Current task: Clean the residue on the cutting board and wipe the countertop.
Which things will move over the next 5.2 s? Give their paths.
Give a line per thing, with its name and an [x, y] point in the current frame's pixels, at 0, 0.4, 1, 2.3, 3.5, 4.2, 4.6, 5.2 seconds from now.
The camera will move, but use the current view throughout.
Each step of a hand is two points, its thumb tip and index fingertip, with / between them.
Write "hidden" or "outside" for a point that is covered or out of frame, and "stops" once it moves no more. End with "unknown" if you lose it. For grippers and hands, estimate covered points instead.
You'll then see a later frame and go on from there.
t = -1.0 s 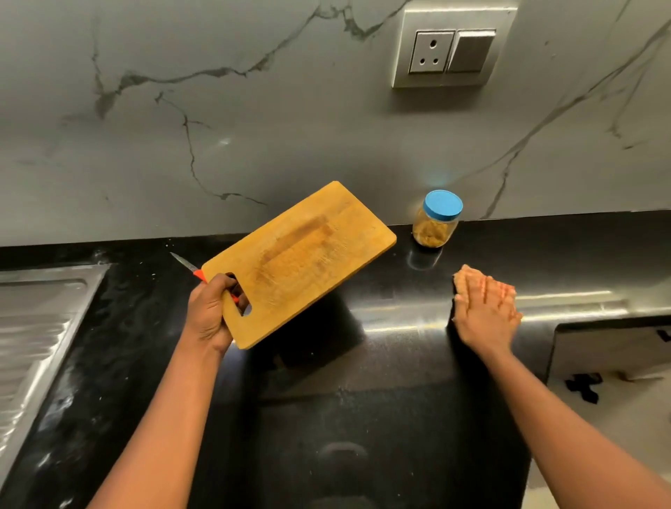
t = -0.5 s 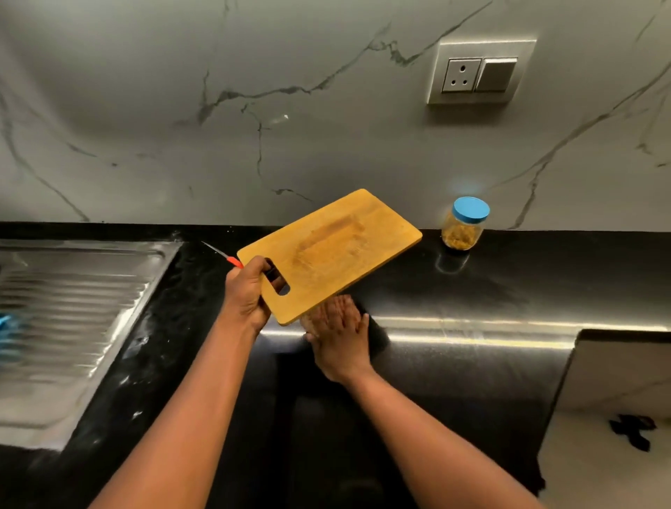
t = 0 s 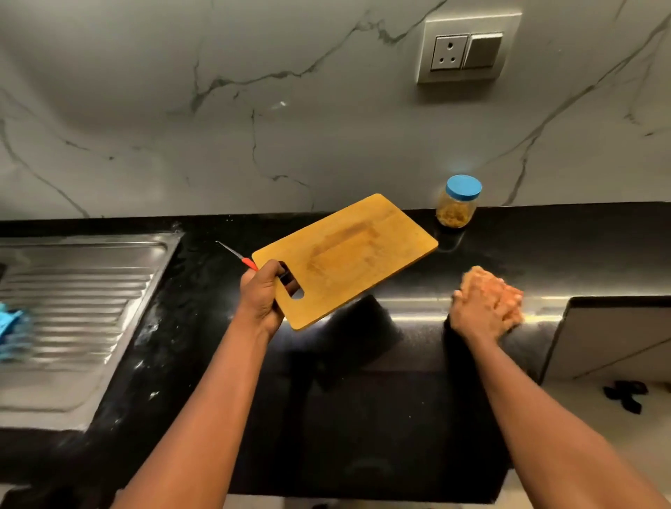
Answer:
wooden cutting board: [343, 259] [331, 253] [366, 280] [358, 319] [365, 331] [385, 353] [383, 337] [366, 316]
red-handled knife: [245, 260] [229, 258] [270, 276] [254, 311] [267, 306] [313, 304] [315, 283] [310, 278]
orange checked cloth: [493, 296] [313, 336] [445, 336] [439, 389] [458, 388] [531, 333] [462, 282] [406, 223]
left hand: [286, 269]/[287, 259] [270, 268]/[268, 261] [306, 290]/[305, 281] [295, 325]/[296, 319] [301, 331]/[300, 322] [329, 337]/[329, 324] [333, 306]/[319, 305] [319, 288]/[305, 295]
right hand: [457, 294]/[483, 282] [297, 359]/[299, 321] [415, 340]/[442, 313] [422, 414]/[428, 374] [444, 413]/[445, 377] [512, 347]/[522, 324] [446, 292]/[448, 271] [386, 230]/[395, 214]

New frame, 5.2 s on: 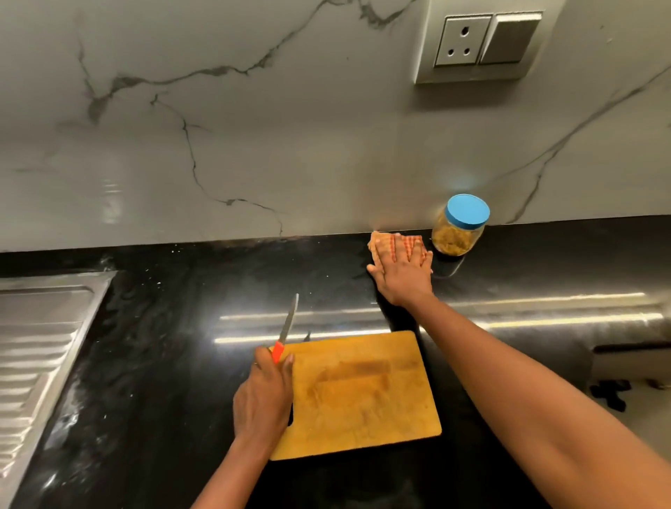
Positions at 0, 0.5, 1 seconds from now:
red-handled knife: [280, 343] [288, 353] [326, 394]
left hand: [292, 359]/[274, 367] [292, 367]/[281, 374] [328, 401]/[316, 411]
right hand: [373, 265]/[383, 242] [367, 361]/[376, 319] [380, 400]/[388, 356]

